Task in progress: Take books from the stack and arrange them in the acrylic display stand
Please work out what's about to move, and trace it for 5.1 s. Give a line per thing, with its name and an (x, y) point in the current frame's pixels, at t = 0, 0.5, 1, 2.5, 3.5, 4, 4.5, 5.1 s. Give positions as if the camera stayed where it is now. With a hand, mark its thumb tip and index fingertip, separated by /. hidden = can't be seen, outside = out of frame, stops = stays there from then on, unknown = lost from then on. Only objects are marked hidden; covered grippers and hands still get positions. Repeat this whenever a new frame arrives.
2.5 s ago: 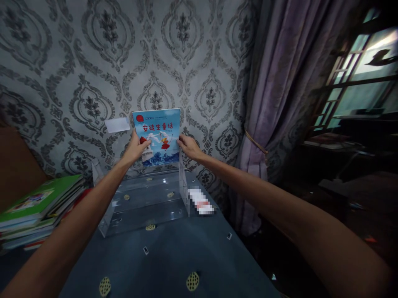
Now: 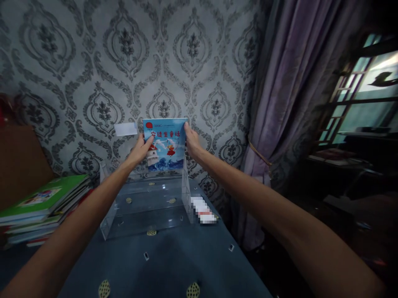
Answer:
green Journey to the West book: (44, 198) (44, 198) (44, 198) (37, 199) (32, 206) (25, 223) outside outside
left hand: (152, 137)/(149, 134) (144, 146)/(138, 139) (139, 249)/(145, 235) (44, 216)/(41, 201) (36, 216)/(33, 213) (28, 246)/(47, 219) outside outside
right hand: (185, 122)/(174, 130) (191, 147)/(189, 147) (160, 247)/(155, 257) (141, 259)/(139, 265) (142, 259)/(138, 264) (108, 262)/(108, 265) (58, 262)/(62, 257) (120, 258)/(121, 248)

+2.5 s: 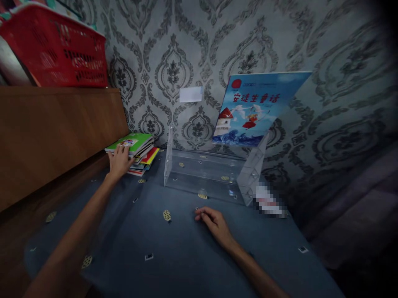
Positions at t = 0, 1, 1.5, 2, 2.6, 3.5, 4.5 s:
green Journey to the West book: (129, 144) (129, 147) (125, 157) (127, 213) (154, 247) (179, 235) (186, 261)
left hand: (133, 157)/(130, 146) (131, 155)/(128, 153) (128, 171)/(135, 159) (125, 238)/(139, 218) (141, 284)/(166, 257) (166, 181)/(167, 193) (210, 238)/(215, 214)
right hand: (199, 212)/(195, 215) (200, 213)/(194, 214) (176, 202)/(173, 204) (143, 188)/(144, 186) (182, 204)/(181, 197) (211, 221)/(207, 229) (201, 227)/(200, 228)

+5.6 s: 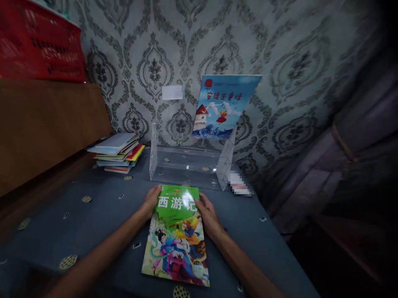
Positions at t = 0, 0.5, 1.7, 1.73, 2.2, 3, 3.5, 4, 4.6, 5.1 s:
right hand: (193, 198)/(193, 192) (193, 205)/(191, 193) (184, 208)/(193, 194) (184, 208)/(192, 194) (185, 213)/(194, 197) (188, 209)/(192, 194) (190, 204)/(192, 192) stops

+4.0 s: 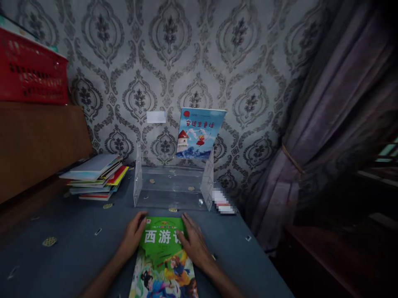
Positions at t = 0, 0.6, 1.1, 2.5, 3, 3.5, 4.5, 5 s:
book with pale gray-blue cover: (91, 166) (91, 166) (94, 165) (96, 161) (88, 155) (83, 153) (96, 167) (96, 167)
left hand: (146, 218)/(148, 215) (108, 184)/(111, 183) (106, 172)/(100, 168) (89, 171)/(94, 168) (78, 154)/(75, 157) (72, 148)/(72, 152) (153, 265)/(162, 245) outside
right hand: (179, 231)/(179, 216) (179, 229)/(180, 216) (178, 229)/(180, 216) (178, 229)/(178, 216) (178, 229)/(179, 216) (178, 229)/(178, 216) (189, 223)/(182, 210) (187, 223)/(181, 212)

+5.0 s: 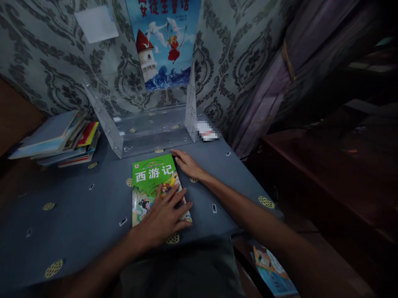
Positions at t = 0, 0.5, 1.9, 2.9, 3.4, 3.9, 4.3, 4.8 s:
green Journey to the West book: (159, 191) (135, 190) (132, 192) (142, 192) (143, 190) (143, 190) (142, 193) (142, 193)
left hand: (189, 223)/(191, 205) (155, 203)/(149, 210) (166, 187)/(161, 174) (124, 201)/(121, 194) (164, 220)/(160, 204) (161, 217)/(161, 204) (161, 216)/(161, 205) (134, 187)/(134, 176)
right hand: (175, 158)/(167, 151) (173, 157)/(166, 153) (167, 168)/(169, 176) (160, 165)/(157, 166) (164, 167)/(153, 165) (175, 192)/(165, 192) (177, 213)/(170, 215) (147, 187)/(142, 177)

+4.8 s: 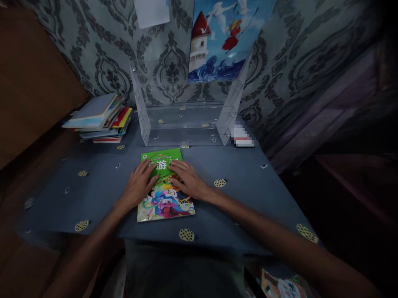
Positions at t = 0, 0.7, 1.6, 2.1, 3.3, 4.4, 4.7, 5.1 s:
green Journey to the West book: (164, 182) (164, 182) (164, 182) (161, 184) (169, 160) (168, 159) (169, 162) (171, 163)
left hand: (156, 176)/(157, 165) (156, 171)/(154, 161) (138, 166)/(137, 159) (145, 167)/(144, 162) (124, 129)/(141, 129) (132, 132)/(144, 128) (138, 138)/(150, 135) (137, 138)/(151, 135)
right hand: (169, 179)/(165, 169) (167, 199)/(171, 175) (168, 212)/(173, 180) (172, 198)/(172, 175) (184, 168)/(177, 158) (187, 173)/(175, 169) (186, 177)/(173, 173) (190, 176)/(173, 173)

